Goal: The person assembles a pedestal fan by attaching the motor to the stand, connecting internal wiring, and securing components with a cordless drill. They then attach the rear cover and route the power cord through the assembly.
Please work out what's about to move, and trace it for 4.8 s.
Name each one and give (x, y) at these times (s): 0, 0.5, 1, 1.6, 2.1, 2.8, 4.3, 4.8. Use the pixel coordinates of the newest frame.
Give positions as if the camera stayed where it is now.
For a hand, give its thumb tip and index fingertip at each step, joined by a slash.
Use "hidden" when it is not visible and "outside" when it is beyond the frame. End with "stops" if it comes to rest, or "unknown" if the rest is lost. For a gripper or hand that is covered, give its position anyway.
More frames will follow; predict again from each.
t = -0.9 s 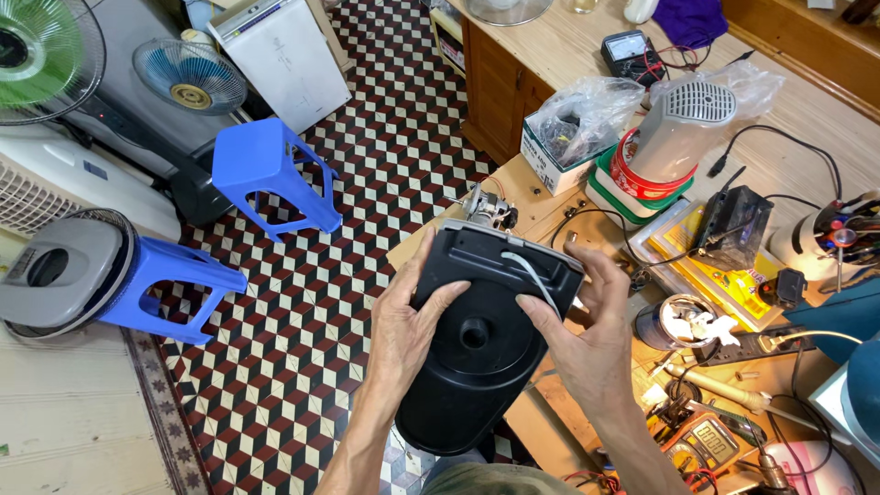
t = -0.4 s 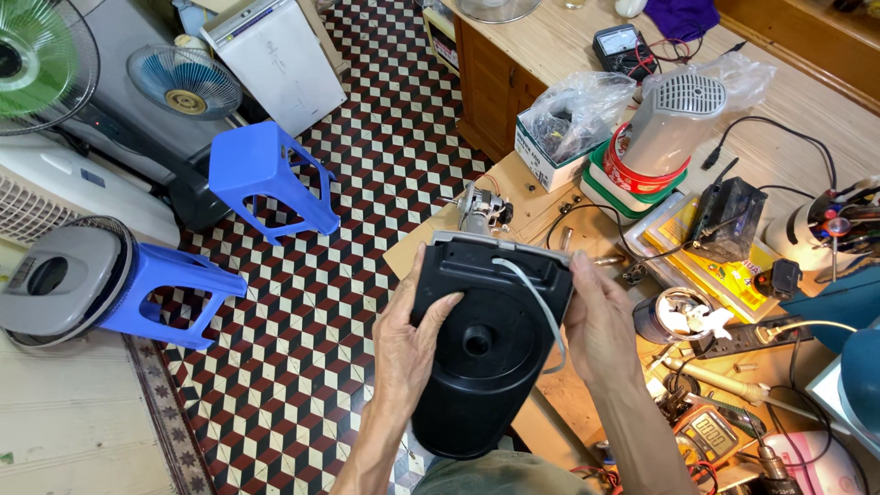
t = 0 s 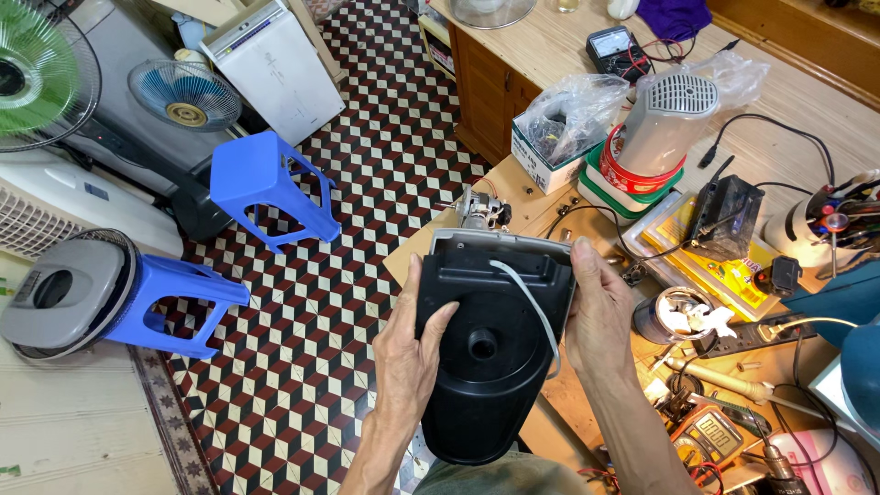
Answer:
black plastic fan cover: (484, 348) (481, 359) (479, 360) (482, 349) (479, 355) (485, 352) (471, 340) (462, 328)
grey fan stand with motor: (495, 237) (492, 248) (487, 257) (488, 243) (480, 248) (495, 246) (491, 229) (487, 214)
grey power cord: (542, 311) (532, 329) (527, 330) (537, 313) (508, 275) (556, 303) (538, 283) (531, 270)
left hand: (450, 308)/(415, 256) (451, 337)/(452, 310) (450, 340)/(448, 327) (460, 313)/(461, 301) (463, 317)/(463, 300) (452, 309)/(455, 293) (470, 278)/(422, 226) (460, 266)/(424, 201)
right hand: (589, 247)/(561, 255) (581, 246)/(555, 248) (579, 260)/(553, 259) (561, 293)/(587, 262) (535, 299)/(522, 282) (591, 280)/(565, 267) (547, 267)/(530, 247) (536, 248)/(532, 224)

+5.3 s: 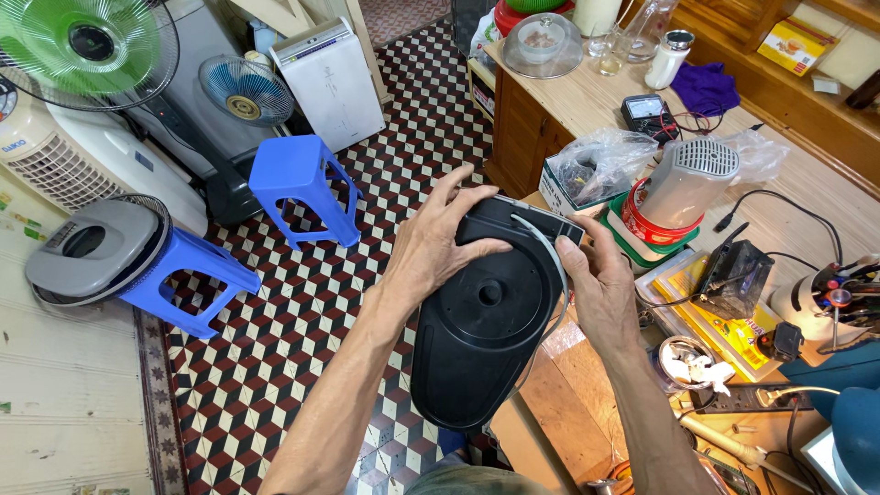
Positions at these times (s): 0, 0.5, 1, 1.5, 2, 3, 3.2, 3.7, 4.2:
black plastic fan cover: (487, 308) (475, 306) (473, 309) (479, 311) (488, 290) (515, 217) stops
grey fan stand with motor: (536, 209) (512, 205) (507, 211) (512, 211) (509, 186) (452, 200) (453, 204) (446, 205) (453, 203)
grey power cord: (557, 261) (548, 269) (543, 266) (551, 267) (553, 227) (591, 162) (590, 163) (586, 158) (595, 169)
left hand: (505, 251)/(488, 183) (488, 247)/(485, 196) (492, 253)/(443, 166) (458, 245)/(453, 215) (468, 225)/(457, 201) (412, 329)/(438, 304) (414, 326)/(435, 296) (430, 326)/(428, 294) (424, 331)/(424, 300)
right hand: (566, 243)/(569, 217) (577, 238)/(556, 220) (547, 246)/(541, 235) (558, 250)/(551, 244) (567, 243)/(570, 209) (543, 224)/(562, 197) (545, 221)/(564, 198) (532, 235)/(555, 188) (519, 246)/(563, 193)

